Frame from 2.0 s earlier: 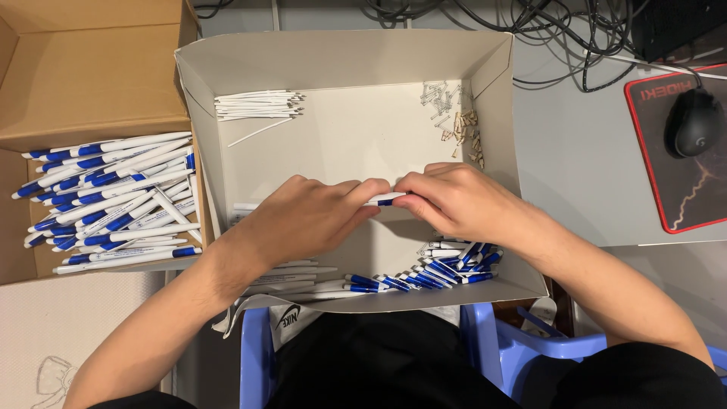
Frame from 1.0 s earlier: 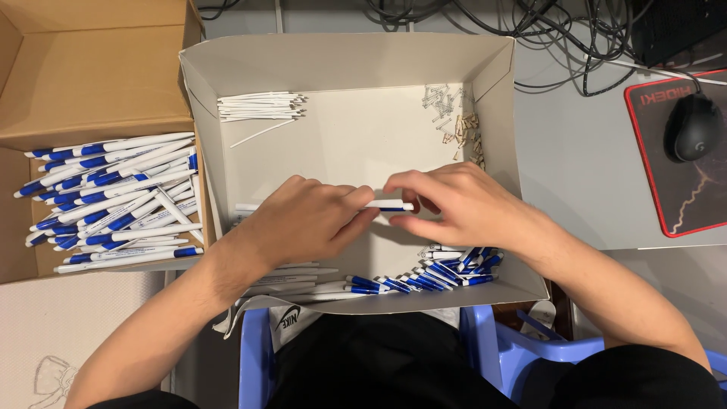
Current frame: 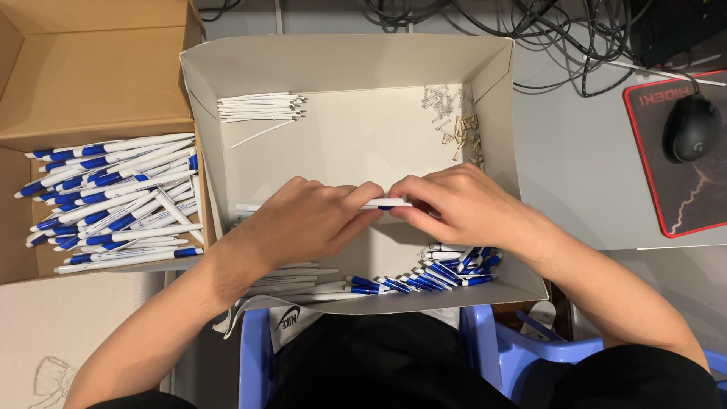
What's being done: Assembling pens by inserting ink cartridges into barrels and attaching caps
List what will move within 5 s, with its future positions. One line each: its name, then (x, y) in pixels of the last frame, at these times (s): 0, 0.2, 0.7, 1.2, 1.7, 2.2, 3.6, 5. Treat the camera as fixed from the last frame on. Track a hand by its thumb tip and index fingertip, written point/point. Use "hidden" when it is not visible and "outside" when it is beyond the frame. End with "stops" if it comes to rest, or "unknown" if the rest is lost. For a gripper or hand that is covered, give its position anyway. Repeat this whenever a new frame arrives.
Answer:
white pen with blue cap: (361, 204) (363, 207) (362, 206) (362, 206) (362, 206) (361, 204) (382, 200) hidden
left hand: (369, 215)/(362, 207) (373, 224)/(368, 205) (372, 219)/(368, 207) (370, 217)/(366, 207) (371, 222)/(368, 204) (371, 212)/(366, 203) (368, 200)/(382, 193) (244, 127)/(240, 126)
right hand: (400, 207)/(401, 205) (400, 203)/(407, 213) (398, 211)/(396, 208) (396, 216)/(396, 207) (399, 204)/(412, 216) (399, 209)/(396, 200) (422, 180)/(425, 216) (442, 129)/(446, 127)

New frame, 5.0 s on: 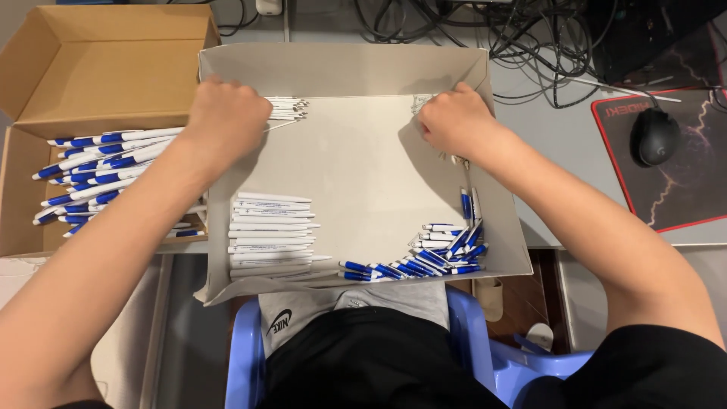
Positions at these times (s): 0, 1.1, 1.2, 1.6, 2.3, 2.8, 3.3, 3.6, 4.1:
thin white ink cartridge: (269, 128) (339, 173) (341, 175) (342, 180) (346, 179) (347, 178) (361, 189) (360, 183) (374, 185)
left hand: (253, 123)/(249, 123) (328, 171)/(339, 175) (330, 175)/(340, 176) (334, 180)/(342, 183) (333, 179)/(344, 183) (332, 180)/(342, 183) (349, 194)/(359, 192) (340, 190)/(353, 187) (345, 196)/(364, 189)
right hand: (431, 133)/(434, 131) (402, 174)/(394, 174) (403, 175)/(394, 174) (399, 181)/(390, 179) (401, 183)/(392, 182) (401, 182)/(390, 181) (391, 190)/(385, 194) (397, 185)/(393, 190) (390, 186)/(389, 196)

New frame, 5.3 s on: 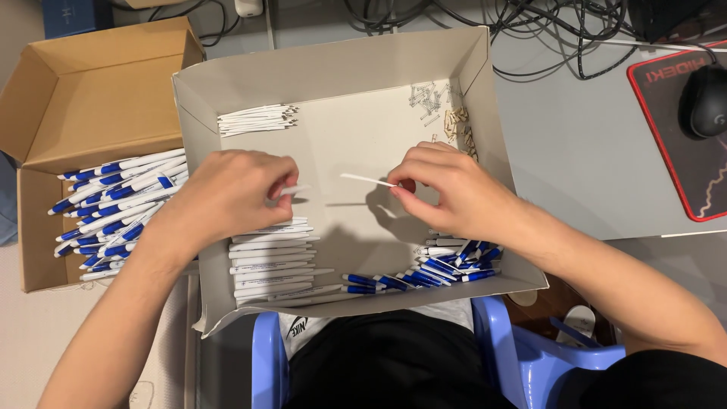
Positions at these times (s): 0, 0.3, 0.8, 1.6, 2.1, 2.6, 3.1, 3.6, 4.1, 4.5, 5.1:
thin white ink cartridge: (389, 184) (419, 177) (434, 193) (370, 194) hidden hidden hidden hidden hidden hidden hidden
white pen barrel: (286, 192) (303, 178) (322, 191) (333, 208) (318, 206) (330, 232) (327, 224) (326, 222) (325, 222) (326, 205) (305, 209)
blue pen cap with white clip: hidden hidden hidden hidden (471, 202) (471, 202) (471, 202) (471, 205) (461, 210) (394, 206) (341, 203)
left hand: (283, 202)/(280, 196) (293, 192)/(290, 175) (310, 205)/(305, 194) (337, 223)/(349, 215) (314, 223)/(324, 224) (324, 264)/(332, 246) (322, 258)/(324, 242) (318, 251)/(321, 240) (328, 247)/(322, 239) (343, 228)/(329, 216) (322, 205)/(310, 210)
right hand: (396, 187)/(387, 191) (396, 184)/(386, 189) (398, 192)/(394, 196) (380, 209)/(372, 175) (445, 141)/(440, 135) (436, 149)/(435, 148) (464, 167)/(469, 170) (477, 200)/(481, 184) (448, 208)/(462, 186) (392, 195)/(400, 196) (348, 189)/(333, 187)

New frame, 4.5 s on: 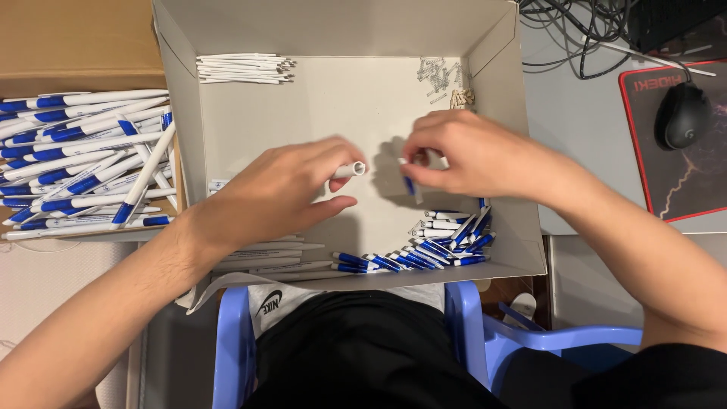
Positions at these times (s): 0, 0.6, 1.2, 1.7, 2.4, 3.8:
white pen barrel: (338, 173) (323, 174) (317, 146) (326, 153) (325, 152) (330, 170)
blue pen cap with white clip: (410, 182) (366, 172) (356, 149) (363, 160) (364, 162) (394, 160)
small beige clicker insert: hidden hidden (402, 141) (383, 153) hidden hidden
left hand: (354, 201)/(343, 185) (338, 173)/(332, 176) (346, 163)/(339, 148) (352, 173)/(325, 166) (350, 167)/(320, 173) (338, 177)/(340, 171)
right hand: (408, 170)/(414, 172) (373, 156)/(352, 153) (400, 140)/(401, 137) (387, 147)/(383, 145) (376, 155)/(388, 152) (405, 161)/(388, 154)

